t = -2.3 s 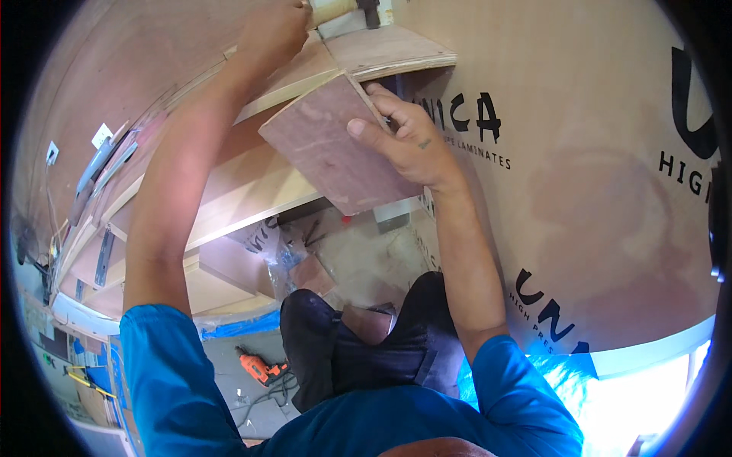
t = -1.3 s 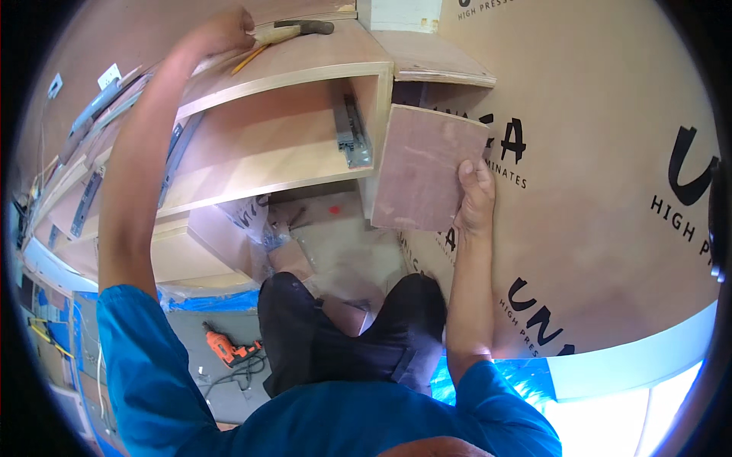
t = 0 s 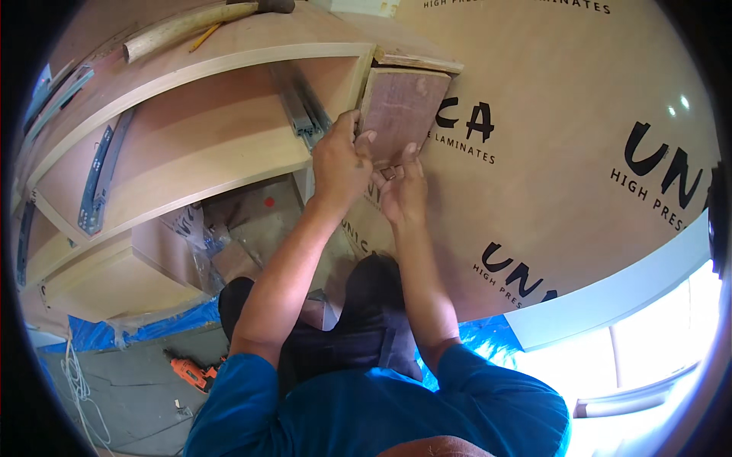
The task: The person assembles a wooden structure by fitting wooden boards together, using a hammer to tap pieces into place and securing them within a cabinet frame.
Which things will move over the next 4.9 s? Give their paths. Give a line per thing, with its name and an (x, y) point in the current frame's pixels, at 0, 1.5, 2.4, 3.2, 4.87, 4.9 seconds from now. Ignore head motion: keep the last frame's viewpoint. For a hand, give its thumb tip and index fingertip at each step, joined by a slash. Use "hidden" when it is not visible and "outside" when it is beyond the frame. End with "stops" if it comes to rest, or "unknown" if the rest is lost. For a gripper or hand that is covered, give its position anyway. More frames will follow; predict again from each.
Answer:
left hand: (367, 135)/(358, 119) (373, 133)/(362, 103) (369, 131)/(365, 102) (364, 130)/(364, 103) (355, 139)/(339, 128) (355, 139)/(340, 128)
right hand: (405, 146)/(399, 142) (411, 141)/(392, 126) (407, 140)/(391, 121) stops

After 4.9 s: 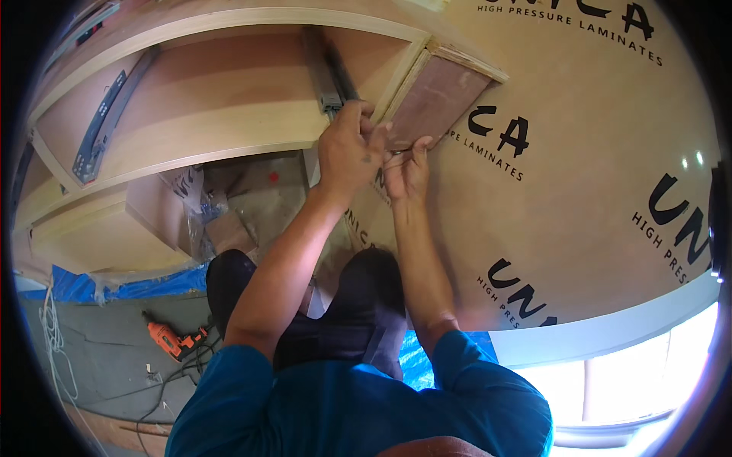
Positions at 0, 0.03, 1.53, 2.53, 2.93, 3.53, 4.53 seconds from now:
left hand: (381, 126)/(367, 111) (382, 126)/(368, 111) (420, 84)/(390, 33) (423, 78)/(387, 37) (422, 77)/(389, 35) (415, 83)/(379, 38) (413, 83)/(384, 38)

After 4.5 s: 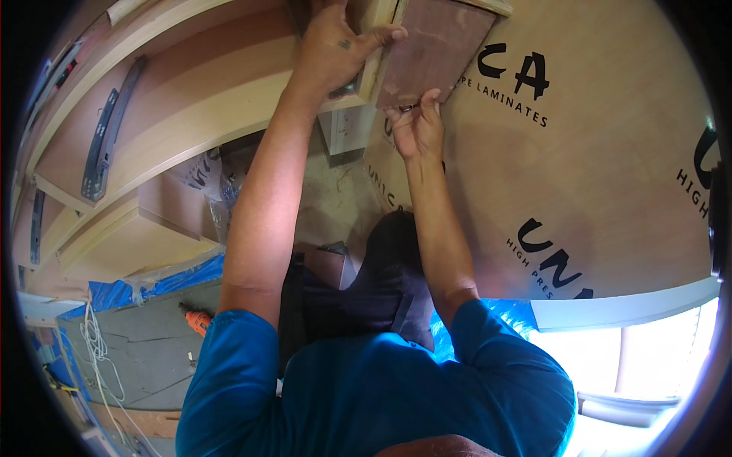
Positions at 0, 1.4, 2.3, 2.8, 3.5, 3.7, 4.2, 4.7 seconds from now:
small reddish-brown plywood board: (432, 51) (438, 51) (434, 51) (456, 63) (431, 58) (428, 56) (430, 52) (434, 51)
left hand: (403, 28)/outside (406, 47)/outside (411, 47)/outside (427, 47)/outside (393, 45)/outside (400, 48)/(354, 2) (403, 37)/(360, 3) (401, 44)/(349, 0)
right hand: (438, 89)/(422, 70) (444, 91)/(427, 74) (445, 92)/(427, 74) (453, 98)/(438, 82) (439, 98)/(426, 81) (437, 91)/(425, 74) stops

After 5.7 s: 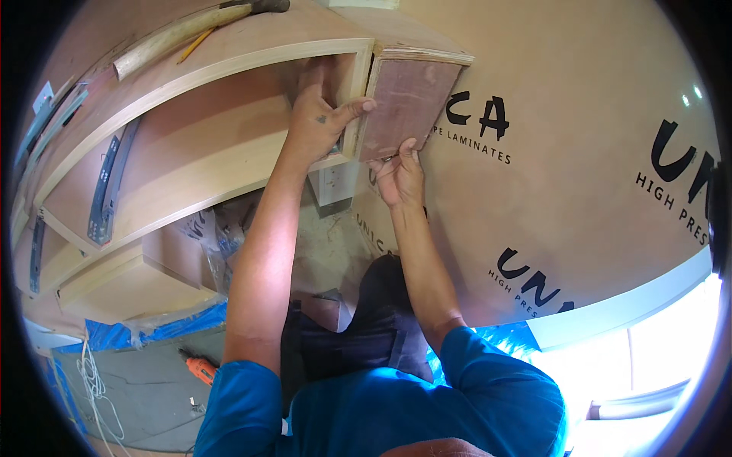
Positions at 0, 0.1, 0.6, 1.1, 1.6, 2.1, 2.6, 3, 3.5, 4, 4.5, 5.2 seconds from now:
small reddish-brown plywood board: (406, 106) (407, 109) (404, 106) (399, 116) (381, 123) (382, 124) (381, 124) (380, 121) (383, 120) (382, 121) (384, 139) (368, 203)
left hand: (377, 107)/(331, 56) (377, 105)/(330, 57) (369, 97)/(328, 48) (374, 98)/(338, 51) (365, 99)/(327, 53) (363, 100)/(327, 54) (365, 99)/(329, 54) (361, 100)/(326, 55) (367, 103)/(330, 55) (367, 101)/(327, 53) (372, 100)/(331, 52) (313, 152)/(310, 115)
right hand: (411, 139)/(400, 121) (413, 140)/(400, 122) (413, 135)/(396, 121) (410, 135)/(398, 123) (403, 134)/(390, 123) (402, 135)/(390, 121) (402, 135)/(390, 121) (403, 133)/(389, 122) (405, 133)/(391, 124) (404, 134)/(389, 122) (401, 167)/(390, 161) (382, 231)/(382, 213)

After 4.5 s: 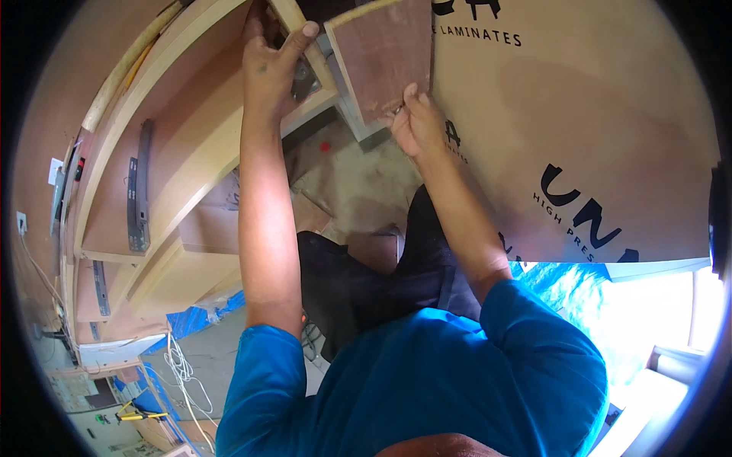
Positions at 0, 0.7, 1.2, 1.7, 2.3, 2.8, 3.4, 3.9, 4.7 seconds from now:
small reddish-brown plywood board: (382, 57) (391, 130) (366, 121) (291, 177) (305, 174) (318, 112) (362, 28) (361, 16) (364, 14)
left hand: (322, 24)/outside (272, 104)/(272, 66) (343, 159)/(332, 137) (284, 202)/(276, 186) (298, 195)/(292, 180) (306, 134)/(298, 114) (363, 46)/(351, 35) (361, 32)/(351, 22) (363, 64)/(352, 62)
right hand: (410, 82)/(398, 79) (413, 157)/(409, 137) (410, 139)/(403, 133) outside outside outside outside outside outside

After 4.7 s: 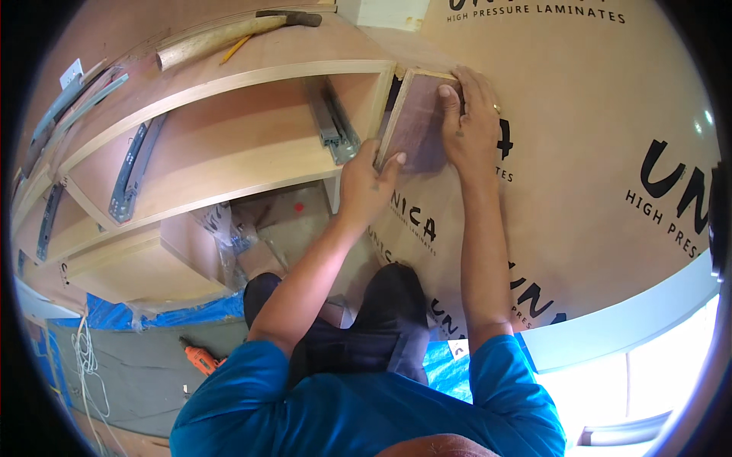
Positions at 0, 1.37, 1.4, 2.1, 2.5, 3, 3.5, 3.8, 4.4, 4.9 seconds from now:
left hand: (398, 157)/(388, 151) (381, 168)/(381, 158) (380, 167)/(382, 157) (390, 167)/(390, 160) (382, 164)/(375, 145) (381, 159)/(375, 143) (385, 156)/(376, 143) (387, 157)/(378, 143) (386, 155)/(378, 145) (381, 151)/(375, 143)
right hand: (442, 87)/(458, 73) (436, 151)/(449, 136) (432, 172)/(442, 160) (425, 156)/(412, 148) (418, 154)/(413, 139) (418, 151)/(414, 135) (422, 150)/(419, 134) (421, 151)/(420, 136) stops

